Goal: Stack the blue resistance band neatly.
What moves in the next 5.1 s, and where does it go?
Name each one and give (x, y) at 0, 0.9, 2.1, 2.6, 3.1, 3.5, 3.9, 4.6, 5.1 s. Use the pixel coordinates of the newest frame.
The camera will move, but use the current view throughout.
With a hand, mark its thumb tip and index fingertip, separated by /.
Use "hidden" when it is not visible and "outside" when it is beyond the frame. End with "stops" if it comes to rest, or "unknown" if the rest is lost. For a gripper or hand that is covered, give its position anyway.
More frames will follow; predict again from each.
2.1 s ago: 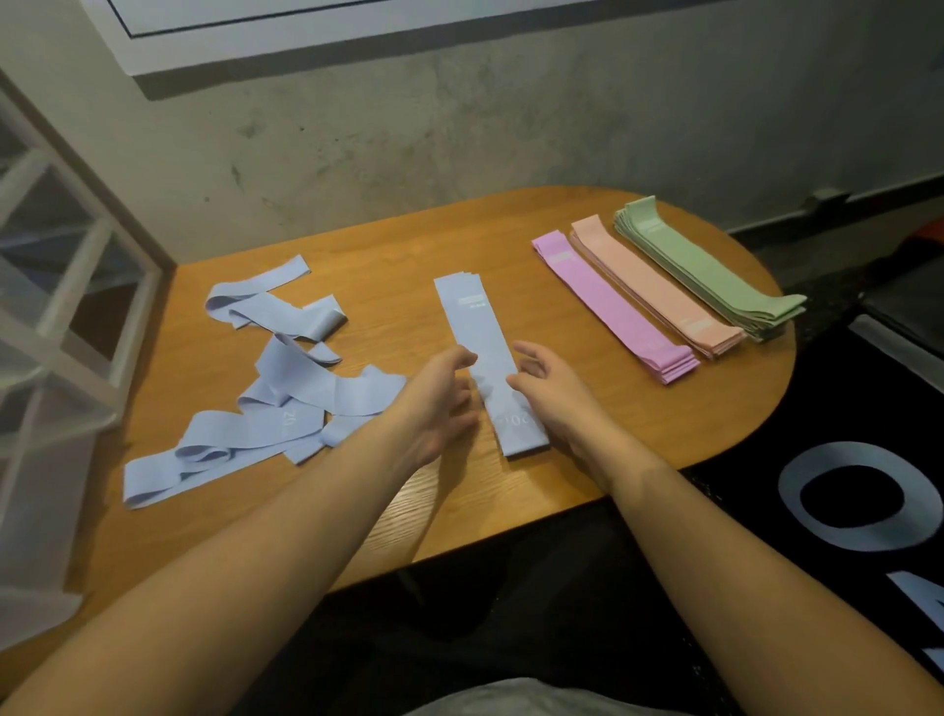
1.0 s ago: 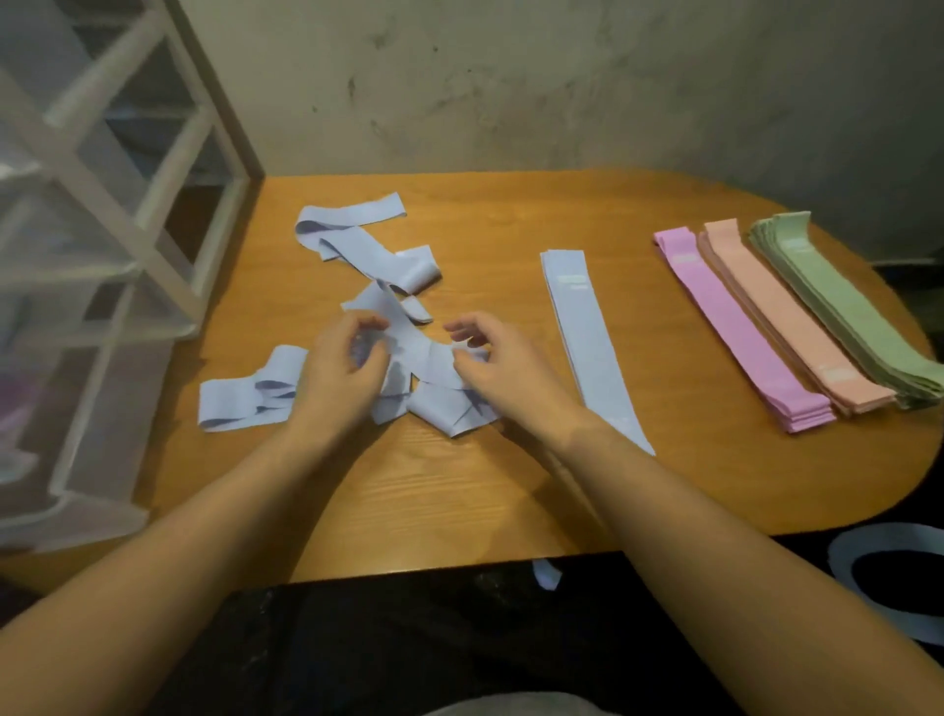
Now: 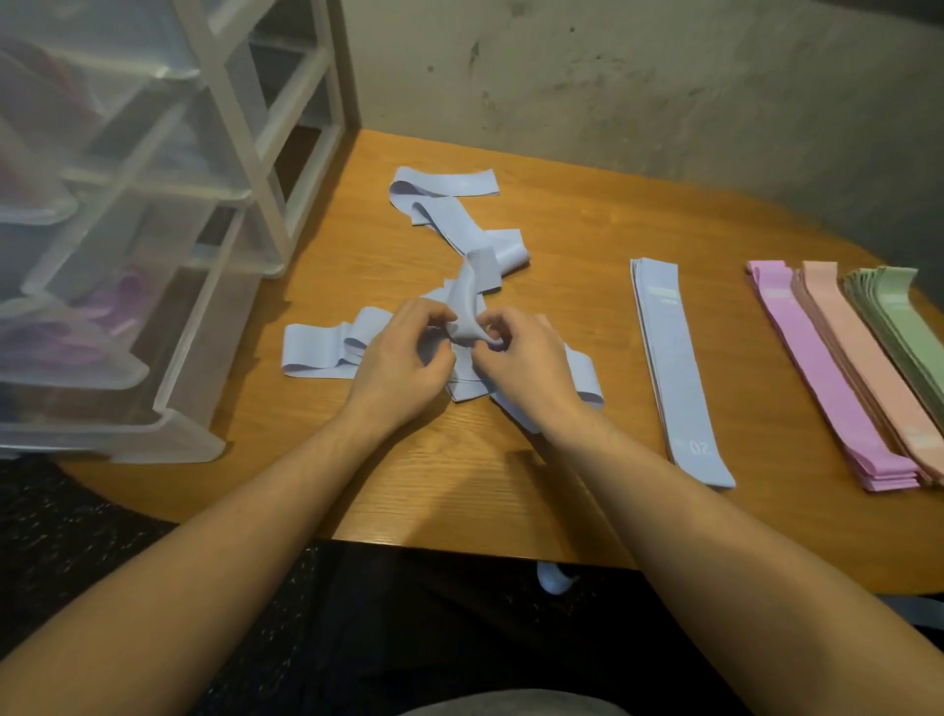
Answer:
light blue resistance band: (466, 313) (550, 334) (626, 352) (700, 353) (690, 364) (689, 371) (690, 377) (718, 368) (710, 365)
left hand: (441, 347)/(451, 323) (523, 382)/(519, 324) (550, 270)/(560, 265) (644, 277)/(644, 265) (666, 271)/(660, 265) (652, 280)/(656, 267) (655, 280)/(644, 261) (709, 370)/(712, 361) (606, 326)/(614, 303)
right hand: (480, 346)/(476, 325) (565, 304)/(555, 296) (638, 341)/(614, 358) (701, 363)/(689, 368) (681, 397)/(689, 359) (693, 391)/(693, 370) (717, 375)/(726, 347) (714, 374)/(712, 344) (631, 387)/(616, 353)

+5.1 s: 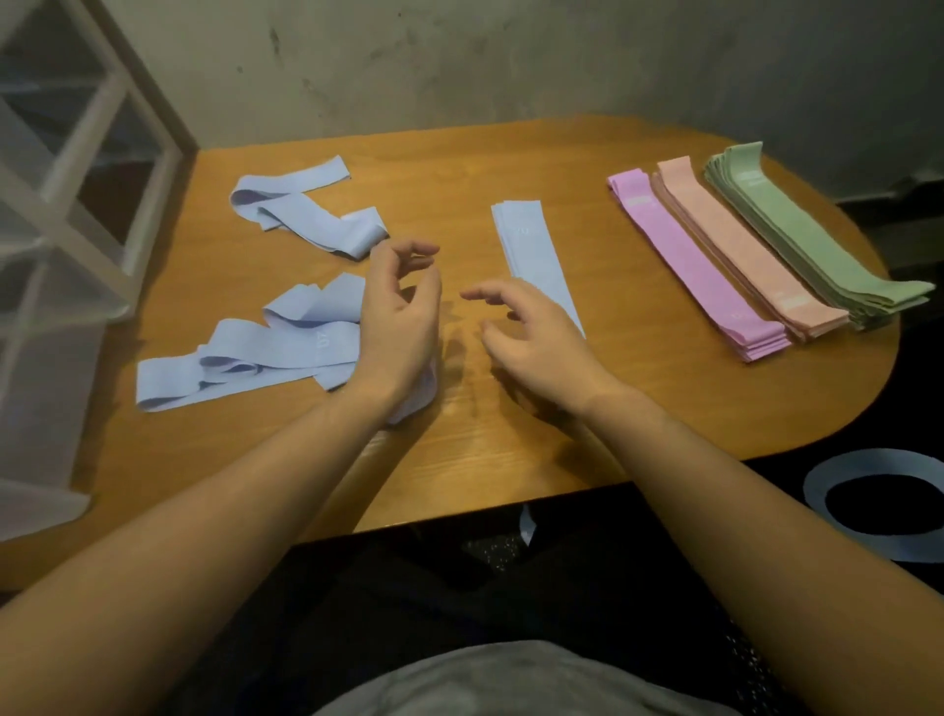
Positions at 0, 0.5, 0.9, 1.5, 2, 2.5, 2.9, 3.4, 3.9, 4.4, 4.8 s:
light blue resistance band: (422, 394) (398, 353) (434, 319) (447, 292) (424, 312) (426, 323) (451, 313) (477, 304) (485, 274) (543, 267) (549, 295)
left hand: (431, 273)/(434, 249) (344, 307)/(368, 302) (419, 342)/(410, 317) (418, 314)/(420, 300) (408, 297)/(415, 254) (415, 278)/(416, 219) (415, 247)/(422, 228) (466, 288)/(470, 229) (451, 218)/(455, 169) (515, 218)/(505, 160) (525, 237)/(521, 190)
right hand: (485, 327)/(461, 297) (384, 358)/(375, 302) (455, 301)/(453, 309) (477, 284)/(455, 299) (456, 303)/(452, 302) (442, 260)/(450, 241) (456, 239)/(454, 205) (476, 218)/(491, 180) (487, 269)/(479, 266) (555, 290)/(548, 258) (567, 310)/(565, 279)

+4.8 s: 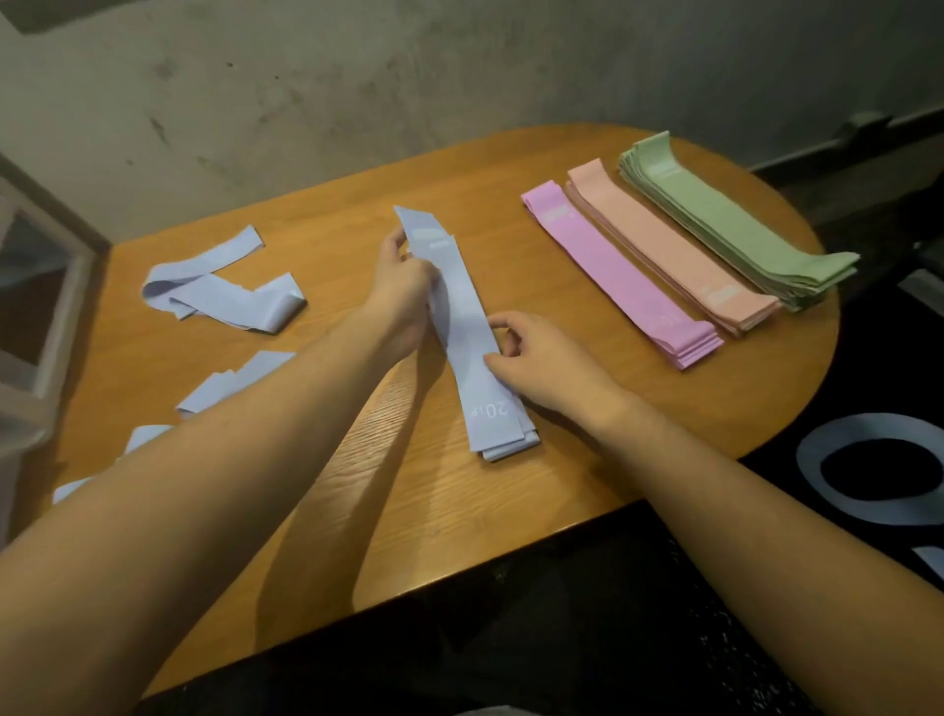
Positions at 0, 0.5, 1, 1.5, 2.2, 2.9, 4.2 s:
light blue resistance band: (145, 435) (145, 435) (145, 435) (145, 435) (145, 435) (276, 436) (293, 463)
left hand: (432, 281)/(421, 233) (421, 283)/(393, 244) (421, 286)/(409, 251) (395, 307)/(402, 274) (174, 422)/(173, 394) (247, 438)/(241, 423) (267, 384)/(304, 378)
right hand: (485, 351)/(481, 317) (489, 319)/(491, 277) (453, 271)/(457, 228) (427, 275)/(411, 248) (236, 417)/(208, 405) (277, 437)/(267, 426) (323, 353)/(290, 341)

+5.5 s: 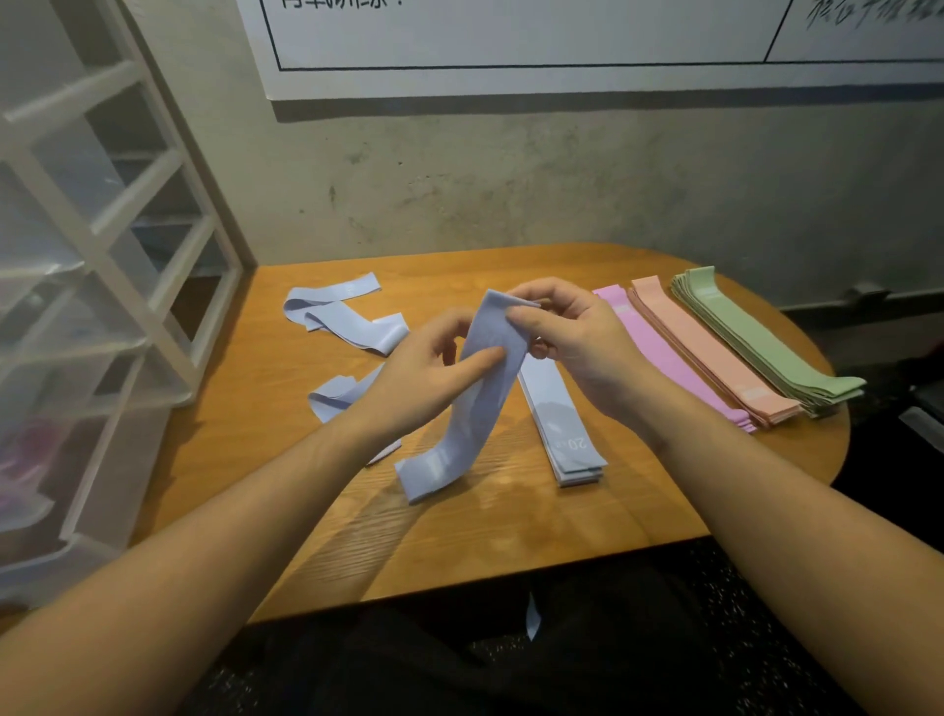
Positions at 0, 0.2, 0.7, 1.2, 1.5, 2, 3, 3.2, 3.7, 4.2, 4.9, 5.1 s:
light blue resistance band: (475, 406) (487, 384) (524, 346) (540, 391) (540, 404) (543, 403) (548, 383) stops
light blue resistance band: (338, 396) (338, 396) (338, 396) (338, 396) (338, 396) (338, 396) (363, 400) (361, 398) (373, 392) (435, 399) (492, 394) (504, 383)
left hand: (499, 345)/(501, 327) (505, 328)/(516, 308) (495, 279)/(497, 249) (523, 326)/(520, 303) (519, 331)/(513, 312) (512, 329)/(502, 308) (359, 411)/(354, 396) (354, 405)/(354, 393) (382, 412)/(385, 377) (406, 379)/(419, 391) (466, 337)/(483, 347) (472, 294)/(492, 304)
right hand: (506, 311)/(504, 302) (516, 281)/(511, 265) (536, 358)/(537, 349) (559, 402)/(559, 378) (558, 407)/(567, 371) (552, 377)/(556, 347) (390, 387)/(397, 363) (389, 375)/(392, 363) (371, 387)/(377, 388) (454, 379)/(435, 370) (492, 361)/(493, 349) (502, 362)/(504, 369)

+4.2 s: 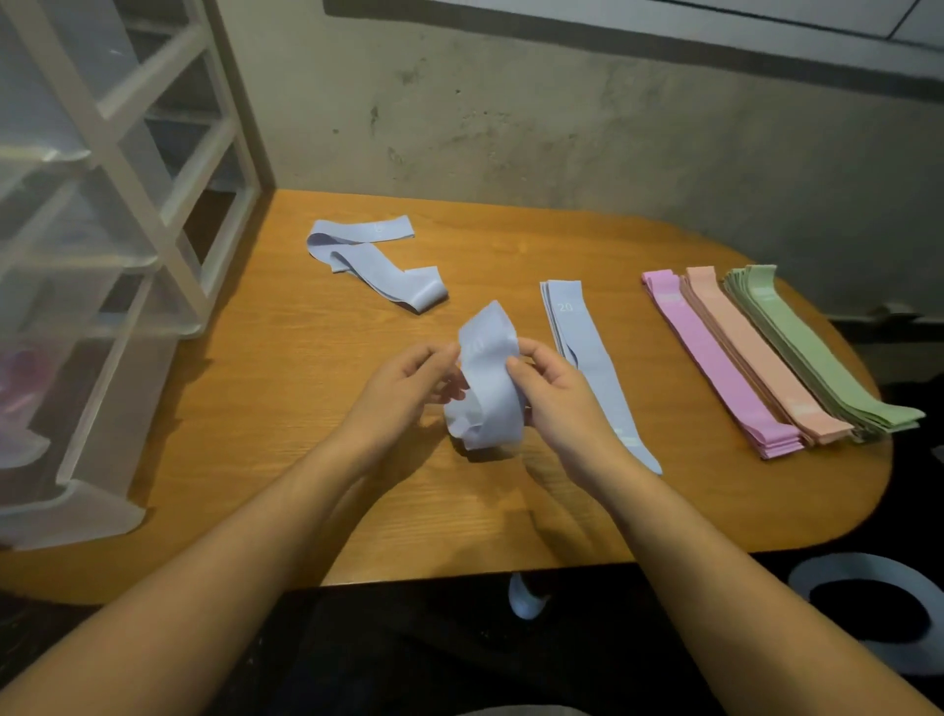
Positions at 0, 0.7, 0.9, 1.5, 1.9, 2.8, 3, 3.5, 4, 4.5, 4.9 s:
light blue resistance band: (491, 376) (577, 387) (602, 379) (635, 376) (615, 366) (594, 382) (600, 382) (620, 386) (618, 384) (607, 384) (611, 385)
left hand: (458, 348)/(469, 363) (555, 317)/(570, 330) (577, 269)/(597, 284) (584, 245)/(606, 251) (584, 279)/(598, 272) (553, 304)/(541, 291) (567, 343)/(558, 336) (570, 376)/(572, 361) (586, 371)/(586, 354) (578, 359)/(559, 333) (586, 355)/(566, 337)
right hand: (510, 356)/(491, 343) (576, 348)/(573, 333) (598, 354)/(591, 360) (651, 367)/(630, 360) (633, 382)/(620, 367) (622, 390)/(619, 378) (621, 385)/(621, 378) (653, 365)/(645, 368) (639, 379)/(637, 374) (626, 361)/(622, 351) (625, 359)/(621, 345)

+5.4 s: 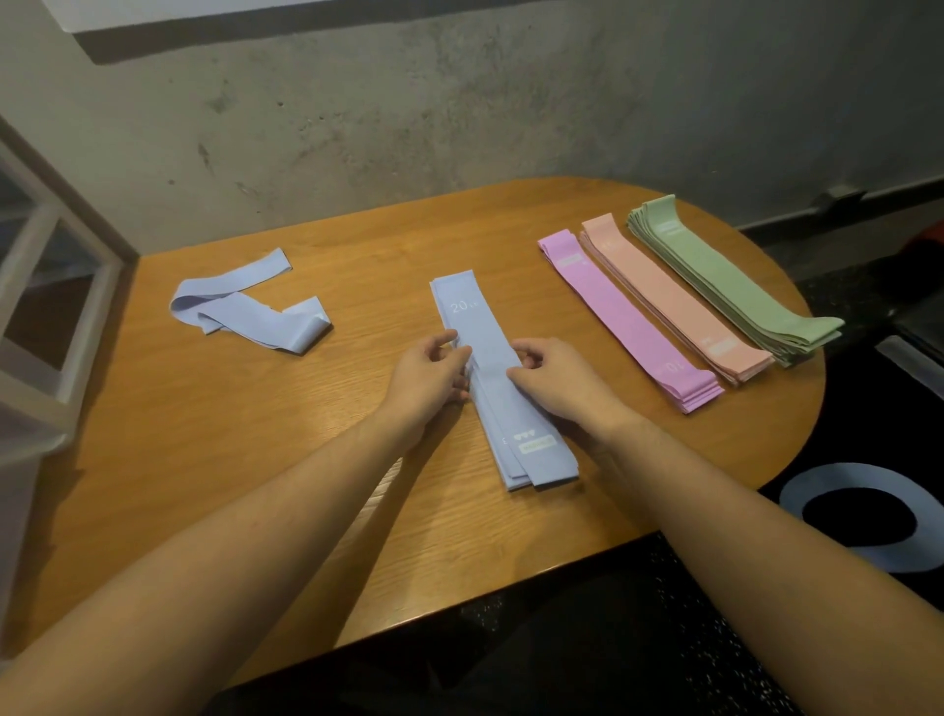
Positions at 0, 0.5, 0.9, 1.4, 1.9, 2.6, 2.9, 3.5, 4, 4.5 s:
light blue resistance band: (499, 379) (496, 372) (501, 369) (511, 386) (489, 440) stops
light blue resistance band: (264, 323) (264, 323) (264, 323) (264, 323) (264, 323) (278, 327) (312, 343) (382, 372) (425, 351) (452, 353)
left hand: (466, 347)/(455, 332) (458, 334)/(460, 331) (463, 316)/(473, 319) (490, 354)/(477, 334) (383, 350)/(384, 328) (265, 359)/(260, 339) (313, 389)/(304, 340) (360, 376)/(363, 380) (423, 329)/(417, 337) (440, 263)/(445, 251)
right hand: (508, 366)/(499, 346) (501, 344)/(498, 306) (484, 329)/(483, 286) (521, 369)/(517, 330) (455, 355)/(435, 325) (290, 350)/(304, 311) (305, 355)/(303, 326) (360, 393)/(372, 350) (464, 300)/(460, 294) (475, 265)/(461, 308)

